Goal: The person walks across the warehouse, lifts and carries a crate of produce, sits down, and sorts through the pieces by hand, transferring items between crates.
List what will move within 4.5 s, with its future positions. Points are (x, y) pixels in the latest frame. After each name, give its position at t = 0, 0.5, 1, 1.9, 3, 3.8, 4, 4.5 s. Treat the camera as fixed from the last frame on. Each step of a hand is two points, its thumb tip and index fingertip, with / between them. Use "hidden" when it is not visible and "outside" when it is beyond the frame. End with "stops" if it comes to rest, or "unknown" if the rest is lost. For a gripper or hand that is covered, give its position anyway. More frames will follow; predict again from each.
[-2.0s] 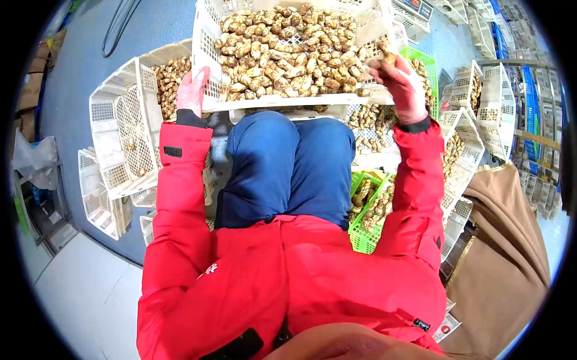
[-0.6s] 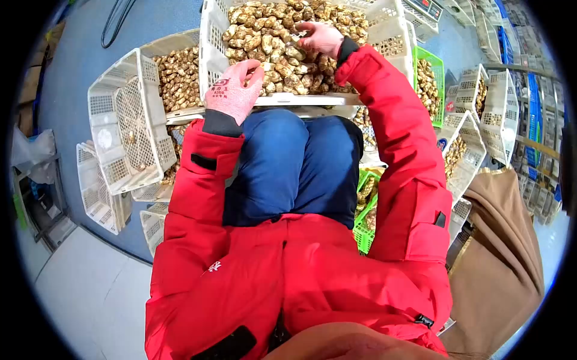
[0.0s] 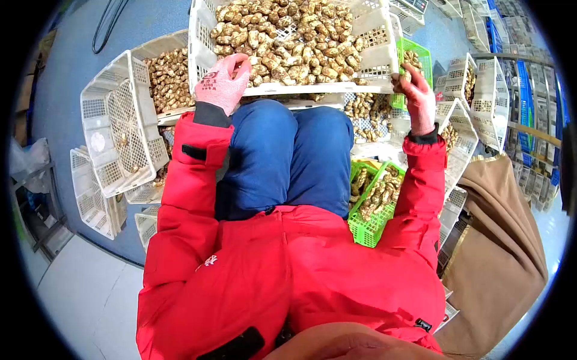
brown and cream mushroom: hidden hidden (291, 31) (396, 90) hidden hidden hidden hidden
brown and cream mushroom: hidden hidden hidden hidden (389, 69) (405, 91) (406, 93) (403, 107)
right hand: (406, 79)/(402, 66) (303, 40)/(280, 31) (302, 36)/(287, 24) (404, 90)/(395, 76) (395, 68)/(385, 53) (403, 99)/(410, 78) (399, 98)/(414, 79) (406, 111)/(403, 97)

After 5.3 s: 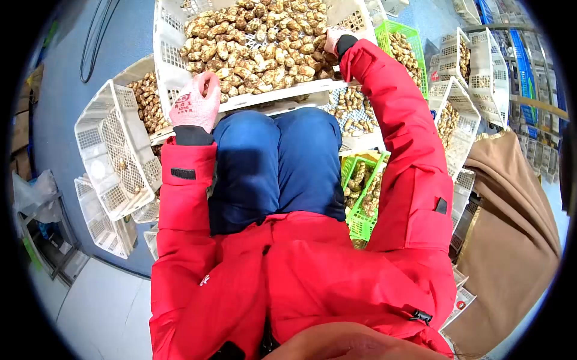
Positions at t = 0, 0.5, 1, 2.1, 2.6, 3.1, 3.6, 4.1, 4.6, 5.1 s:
brown and cream mushroom: hidden hidden hidden (323, 59) (329, 49) (384, 7) hidden hidden hidden hidden
brown and cream mushroom: hidden hidden hidden hidden hidden hidden hidden hidden (307, 50) (397, 73)
brown and cream mushroom: hidden hidden hidden hidden hidden hidden hidden hidden (195, 82) (147, 85)
left hand: (217, 79)/(211, 74) (214, 80)/(210, 77) (215, 80)/(210, 75) (215, 80)/(210, 74) (214, 80)/(208, 75) (215, 81)/(209, 75) (214, 80)/(210, 76) (214, 81)/(209, 75) (203, 77)/(196, 67) (155, 79)/(146, 75)
right hand: (327, 44)/(330, 37) (329, 52)/(331, 46) (342, 38)/(332, 39) (324, 68)/(320, 54) (345, 47)/(326, 28) (395, 8)/(379, 7) (312, 60)/(311, 57) (301, 71)/(303, 63) (315, 49)/(306, 44) (401, 72)/(394, 55)

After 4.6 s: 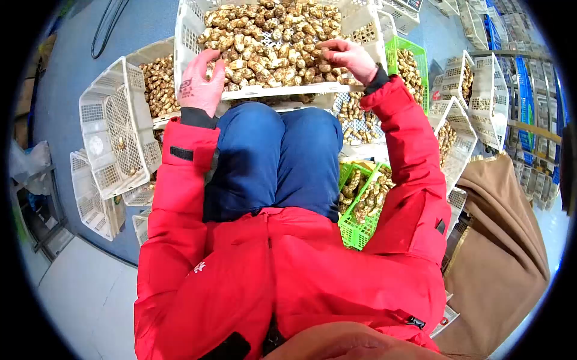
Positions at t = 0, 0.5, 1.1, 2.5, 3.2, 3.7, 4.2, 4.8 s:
large white plastic crate of mushrooms: (277, 41) (277, 41) (275, 49) (265, 35) stops
brown and cream mushroom: (320, 53) (401, 84) hidden hidden hidden hidden hidden hidden
brown and cream mushroom: (212, 67) (164, 64) hidden hidden hidden hidden hidden hidden
brown and cream mushroom: hidden hidden hidden (179, 77) (213, 75) (197, 75) (194, 74) (208, 72)
brown and cream mushroom: hidden hidden hidden (245, 31) (229, 46) (260, 29) (224, 41) (235, 43)
left hand: (221, 63)/(216, 53) (173, 58)/(163, 54) (192, 67)/(185, 56) (166, 61)/(181, 55) (201, 58)/(217, 46) (184, 65)/(200, 51) (174, 61)/(200, 49) (195, 61)/(211, 52)
right hand: (328, 52)/(320, 48) (405, 82)/(401, 67) (301, 57)/(311, 53) (251, 35)/(245, 24) (243, 54)/(230, 36) (264, 36)/(260, 22) (234, 46)/(229, 31) (241, 57)/(237, 32)

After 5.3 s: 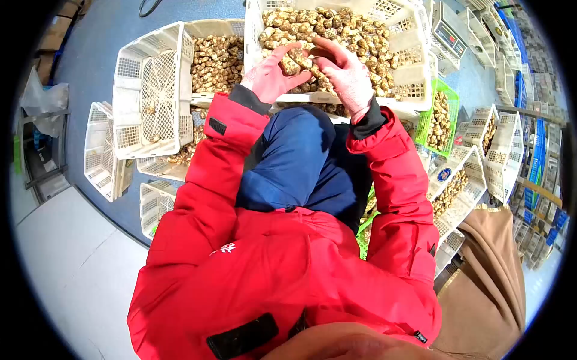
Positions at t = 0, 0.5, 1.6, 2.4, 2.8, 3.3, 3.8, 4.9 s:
brown and cream mushroom: (289, 65) (282, 58) (279, 57) hidden hidden hidden hidden hidden
brown and cream mushroom: (304, 59) (309, 62) (301, 58) (409, 109) hidden hidden hidden hidden
brown and cream mushroom: hidden hidden hidden hidden hidden (370, 38) (432, 86) hidden
left hand: (281, 49)/(301, 45) (267, 50)/(286, 36) (265, 47)/(282, 35) (402, 113)/(401, 93) (286, 56)/(289, 53) (295, 64)/(297, 59) (293, 62)/(297, 58) (300, 64)/(302, 62)
right hand: (321, 62)/(316, 41) (328, 50)/(323, 38) (307, 62)/(308, 46) (409, 120)/(418, 102) (390, 51)/(390, 44) (368, 41)/(370, 40) (439, 91)/(435, 71) (445, 97)/(438, 83)

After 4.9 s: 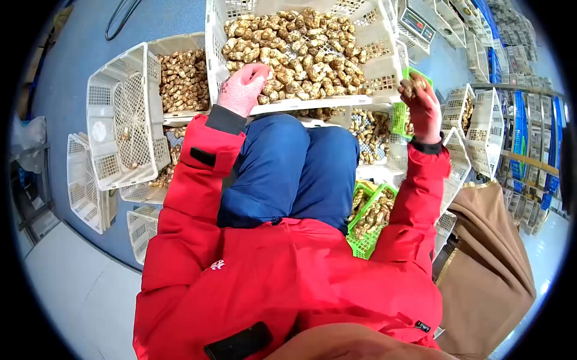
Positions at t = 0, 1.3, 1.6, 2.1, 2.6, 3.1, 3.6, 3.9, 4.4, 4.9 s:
brown and cream mushroom: hidden (335, 42) (417, 122) hidden hidden hidden hidden hidden hidden hidden
brown and cream mushroom: hidden hidden hidden (311, 17) (350, 21) hidden hidden hidden hidden hidden
brown and cream mushroom: hidden hidden hidden hidden hidden hidden hidden (278, 39) (309, 44) (318, 50)
right hand: (418, 87)/(409, 74) (364, 39)/(344, 32) (422, 112)/(416, 107) (311, 13)/(326, 12) (362, 23)/(351, 9) (398, 75)/(401, 63) (296, 39)/(289, 31) (279, 47)/(276, 33) (318, 50)/(304, 29) (323, 60)/(315, 36)

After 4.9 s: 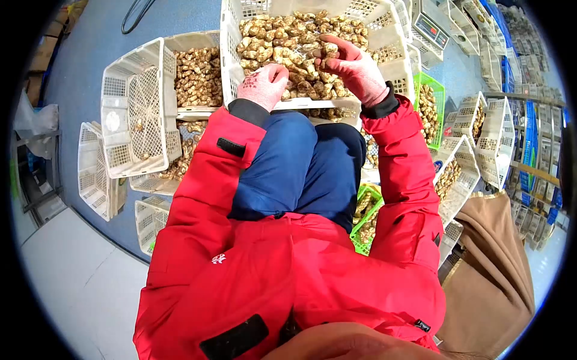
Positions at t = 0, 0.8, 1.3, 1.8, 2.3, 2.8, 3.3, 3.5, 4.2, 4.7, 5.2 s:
brown and cream mushroom: (328, 50) (316, 53) (301, 60) (294, 66) (294, 71) (299, 62) hidden hidden hidden hidden hidden
left hand: (287, 73)/(283, 72) (286, 76)/(282, 71) (257, 51)/(276, 33) (268, 56)/(283, 38) (248, 55)/(275, 39) (271, 61)/(284, 45) (242, 45)/(259, 40) (231, 46)/(251, 40) (235, 55)/(253, 47) (197, 57)/(212, 46) (199, 64)/(212, 54)
right hand: (333, 60)/(326, 37) (327, 62)/(314, 45) (313, 61)/(304, 51) (307, 61)/(297, 53) (304, 64)/(300, 57) (296, 78)/(301, 57) (447, 152)/(447, 147) (450, 174)/(449, 170) (291, 49)/(284, 41) (259, 52)/(263, 40) (273, 59)/(272, 47)

